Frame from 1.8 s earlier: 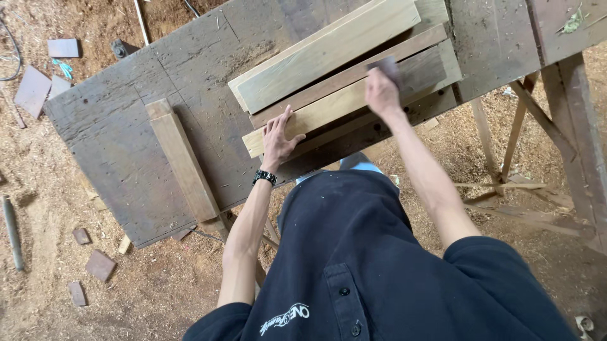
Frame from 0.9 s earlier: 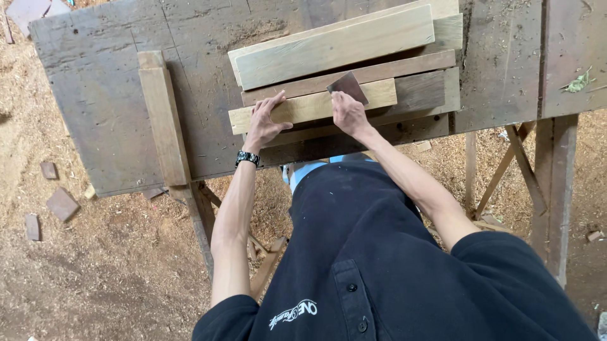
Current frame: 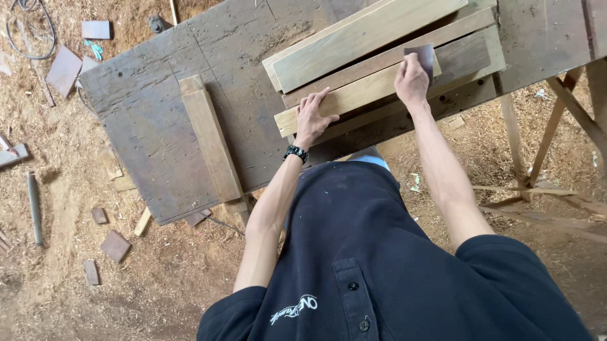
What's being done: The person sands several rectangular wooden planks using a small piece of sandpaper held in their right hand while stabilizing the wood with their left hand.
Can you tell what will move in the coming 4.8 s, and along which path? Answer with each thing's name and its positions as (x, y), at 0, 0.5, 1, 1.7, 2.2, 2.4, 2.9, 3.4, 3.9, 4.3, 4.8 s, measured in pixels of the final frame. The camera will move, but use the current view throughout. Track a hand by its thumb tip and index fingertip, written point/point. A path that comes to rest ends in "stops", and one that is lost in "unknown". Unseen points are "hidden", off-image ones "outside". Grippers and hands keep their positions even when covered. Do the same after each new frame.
small dark sandpaper piece: (420, 61) (397, 68) (382, 78) (431, 55) (410, 60) (448, 47) (425, 47) (376, 77) (344, 97) (409, 79) (425, 59)
left hand: (338, 118)/(327, 87) (344, 116)/(332, 80) (344, 118)/(333, 84) (335, 121)/(327, 90) (334, 120)/(325, 87) (334, 120)/(325, 88) (330, 121)/(321, 91) (328, 115)/(320, 83) (325, 111)/(321, 78) (332, 115)/(322, 82) (325, 120)/(315, 88)
right hand: (402, 62)/(402, 61) (382, 75)/(384, 75) (371, 89)/(371, 87) (416, 67)/(414, 61) (399, 76)/(395, 73) (431, 53)/(432, 52) (411, 61)/(410, 63) (367, 89)/(363, 90) (334, 106)/(332, 102) (391, 80)/(388, 85) (409, 60)/(408, 64)

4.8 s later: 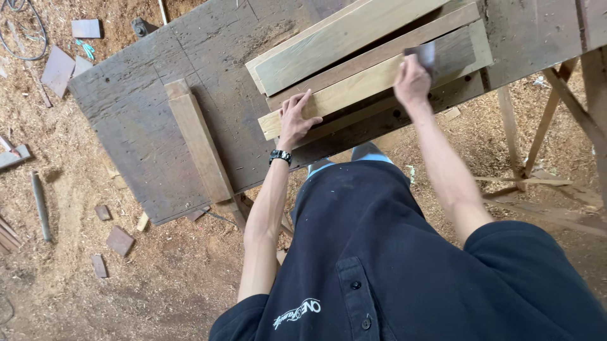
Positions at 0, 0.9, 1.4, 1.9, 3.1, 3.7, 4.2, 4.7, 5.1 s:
small dark sandpaper piece: (420, 58) (390, 67) (470, 83) (454, 69) (446, 63) (427, 53) (409, 65) (380, 76) (363, 92)
narrow light yellow wooden plank: (341, 94) (337, 94) (360, 75) (335, 87) (367, 101) (374, 93) (366, 94) stops
left hand: (321, 123)/(310, 91) (343, 113)/(329, 79) (370, 92)/(348, 70) (335, 72)/(329, 82) (355, 121)/(347, 97) (344, 124)/(333, 97) (338, 123)/(330, 96) stops
right hand: (404, 59)/(404, 63) (381, 80)/(377, 77) (474, 77)/(473, 80) (458, 66)/(454, 70) (430, 72)/(432, 69) (409, 60)/(408, 60) (397, 71)/(396, 73) (367, 84)/(368, 91) (354, 96)/(354, 99)

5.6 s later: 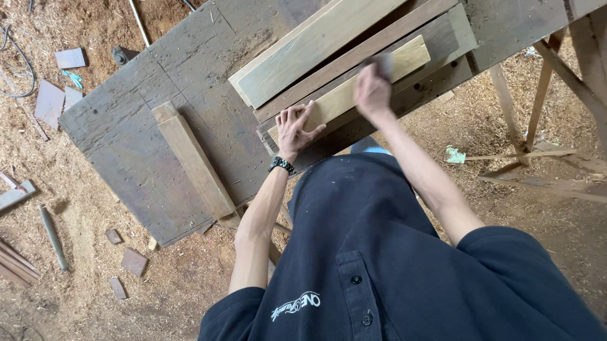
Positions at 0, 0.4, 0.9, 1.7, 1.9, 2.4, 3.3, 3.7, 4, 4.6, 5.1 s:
small dark sandpaper piece: (378, 67) (417, 36) (421, 25) (378, 49) (417, 22) (420, 22) (388, 44) (342, 87) (422, 34) (400, 37) (390, 36)
narrow light yellow wooden plank: (349, 93) (346, 93) (350, 94) (344, 87) (346, 86) (350, 82) (347, 90) (354, 89) (354, 94) (351, 86) (350, 80)
left hand: (324, 128)/(311, 102) (320, 129)/(306, 102) (322, 128)/(309, 100) (321, 123)/(306, 96) (323, 122)/(308, 95) (326, 121)/(311, 93) (326, 125)/(311, 97) (332, 125)/(318, 97) (331, 127)/(318, 99) (328, 120)/(314, 92) (327, 114)/(305, 88)
right hand: (361, 78)/(367, 64) (399, 43)/(399, 50) (408, 37)/(410, 41) (379, 59)/(369, 56) (408, 36)/(403, 35) (410, 30)/(405, 25) (388, 51)/(381, 51) (356, 92)/(341, 90) (418, 50)/(413, 38) (396, 53)/(390, 39) (386, 50)/(382, 40)

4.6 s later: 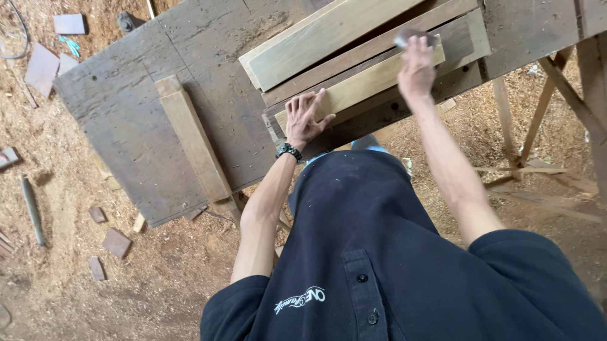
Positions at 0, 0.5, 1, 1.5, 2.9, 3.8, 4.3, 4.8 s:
small dark sandpaper piece: (414, 40) (403, 37) (392, 42) (396, 45) (403, 64) (375, 74) (369, 70) (374, 68)
narrow light yellow wooden plank: (360, 85) (360, 79) (358, 80) (362, 81) (369, 75) (371, 81) (368, 82) (360, 79)
left hand: (334, 118)/(322, 89) (333, 112)/(314, 84) (334, 114)/(312, 80) (338, 113)/(313, 78) (346, 109)/(319, 73) (345, 114)/(322, 79) (344, 113)/(321, 79) (337, 112)/(316, 78)
right hand: (408, 55)/(403, 41) (398, 52)/(394, 41) (386, 58)/(379, 45) (389, 59)/(387, 47) (416, 63)/(417, 44) (376, 97)/(372, 67) (363, 90)/(369, 73) (368, 83)/(365, 61)

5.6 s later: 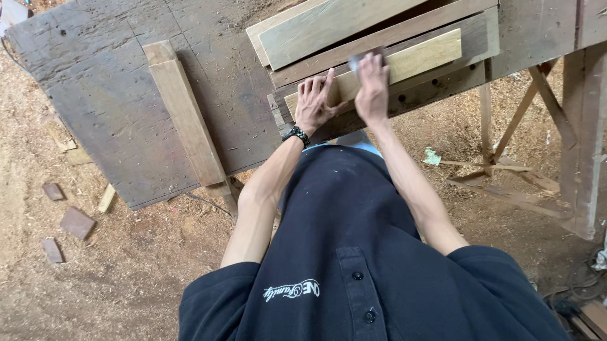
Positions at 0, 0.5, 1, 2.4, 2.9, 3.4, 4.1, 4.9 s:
small dark sandpaper piece: (368, 63) (395, 51) (437, 45) (362, 60) (357, 62) (360, 62) (448, 32) (421, 34)
left hand: (346, 105)/(329, 68) (344, 109)/(328, 71) (343, 110)/(328, 75) (338, 107)/(317, 66) (344, 102)/(322, 61) (346, 101)/(327, 61) (353, 105)/(338, 66) (349, 101)/(334, 63)
right hand: (370, 80)/(361, 60) (401, 67)/(394, 47) (433, 67)/(436, 37) (375, 75)/(356, 58) (364, 74)/(356, 56) (361, 76)/(352, 58) (457, 44)/(451, 23) (416, 55)/(408, 37)

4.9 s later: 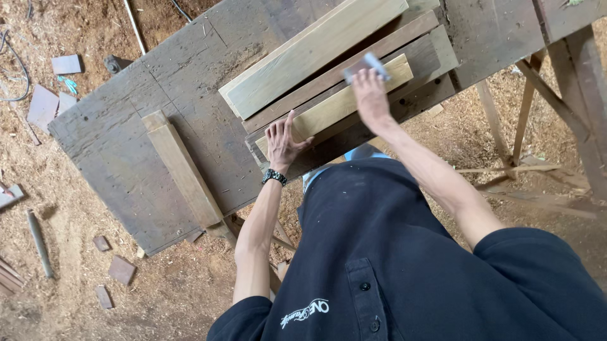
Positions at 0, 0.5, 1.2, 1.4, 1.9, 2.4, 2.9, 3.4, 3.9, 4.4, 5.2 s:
small dark sandpaper piece: (367, 70) (372, 68) (316, 102) (346, 79) (325, 99) (315, 102) (344, 83) (372, 70) (361, 81) (345, 94) (383, 70)
right hand: (367, 89)/(356, 74) (370, 86)/(366, 72) (315, 119)/(308, 103) (344, 91)/(346, 81) (338, 114)/(321, 100) (321, 120)/(312, 104) (344, 101)/(342, 87) (367, 83)/(367, 65) (357, 97)/(357, 79) (351, 106)/(337, 93) (383, 89)/(379, 69)

